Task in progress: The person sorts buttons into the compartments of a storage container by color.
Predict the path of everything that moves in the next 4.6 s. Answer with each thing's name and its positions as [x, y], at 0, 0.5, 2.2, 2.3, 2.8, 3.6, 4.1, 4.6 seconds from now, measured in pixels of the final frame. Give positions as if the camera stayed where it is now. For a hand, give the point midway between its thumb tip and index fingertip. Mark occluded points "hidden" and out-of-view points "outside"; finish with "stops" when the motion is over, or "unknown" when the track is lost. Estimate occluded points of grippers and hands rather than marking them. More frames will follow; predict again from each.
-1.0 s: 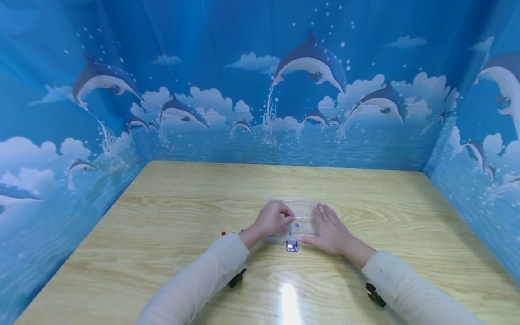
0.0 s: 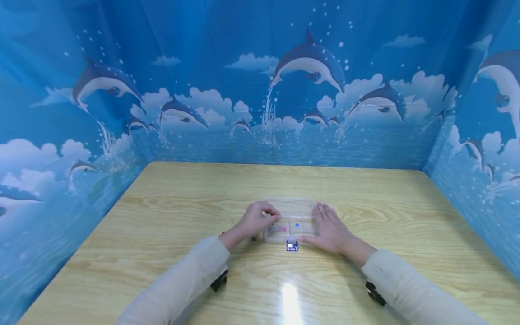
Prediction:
left hand: [280, 218] [273, 219] [253, 227] [252, 228] [245, 233] [229, 240] [222, 245] [219, 247]

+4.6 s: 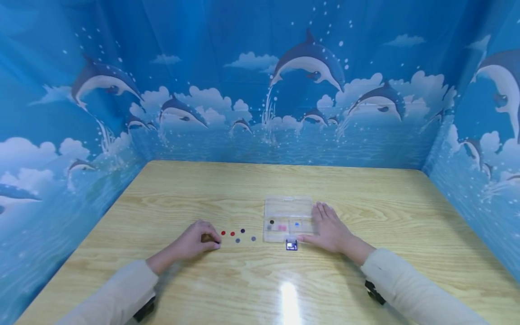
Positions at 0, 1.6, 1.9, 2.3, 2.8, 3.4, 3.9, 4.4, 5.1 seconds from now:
blue button: [219, 246] [224, 239] [228, 235] [232, 232] [238, 230] [243, 226] [249, 223] [256, 220] [265, 218]
left hand: [219, 246] [222, 237] [225, 233] [229, 231] [235, 228] [241, 226] [247, 223] [254, 220] [264, 218]

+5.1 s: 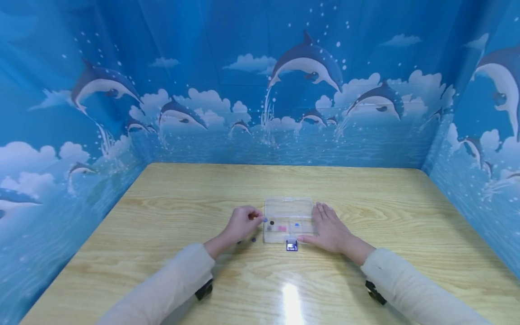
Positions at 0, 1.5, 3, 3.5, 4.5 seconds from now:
blue button: [265, 219] [283, 219] [294, 218] [292, 223] [292, 223]
left hand: [263, 219] [281, 219] [292, 219] [290, 218] [270, 218]

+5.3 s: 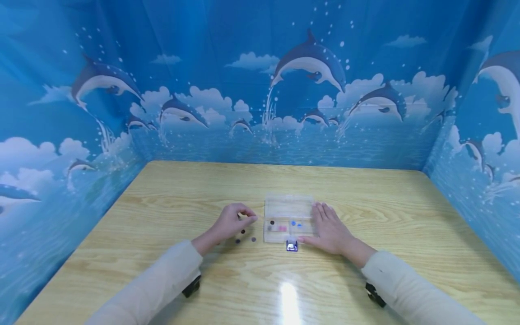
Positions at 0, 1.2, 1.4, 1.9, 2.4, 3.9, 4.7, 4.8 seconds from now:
red button: [223, 233] [223, 233] [223, 233] [223, 233] [225, 232] [227, 231] [237, 225] [240, 225]
left hand: [255, 219] [232, 222] [230, 223] [226, 228] [225, 232] [224, 230] [235, 225] [237, 225]

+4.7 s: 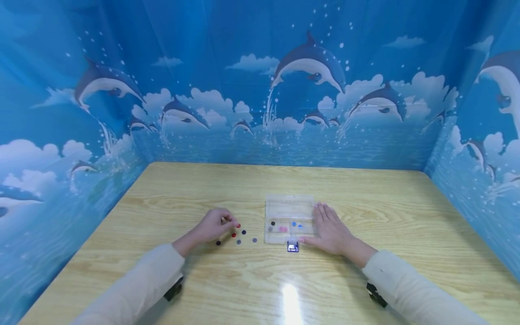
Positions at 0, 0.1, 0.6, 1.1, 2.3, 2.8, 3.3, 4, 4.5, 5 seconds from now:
red button: [238, 226] [241, 226] [250, 223] [260, 221] [276, 218] [284, 217] [292, 216] [306, 218] [311, 222] [308, 230]
left hand: [236, 226] [238, 226] [247, 223] [258, 220] [274, 218] [282, 217] [291, 217] [305, 218] [308, 222] [309, 223]

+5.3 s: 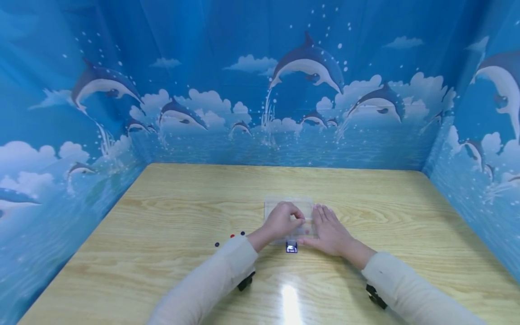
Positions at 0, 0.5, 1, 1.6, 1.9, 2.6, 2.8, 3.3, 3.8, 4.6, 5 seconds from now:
left hand: [304, 222] [292, 222] [281, 221] [272, 222] [265, 221] [250, 223] [246, 225] [235, 232] [233, 236] [233, 235] [234, 231]

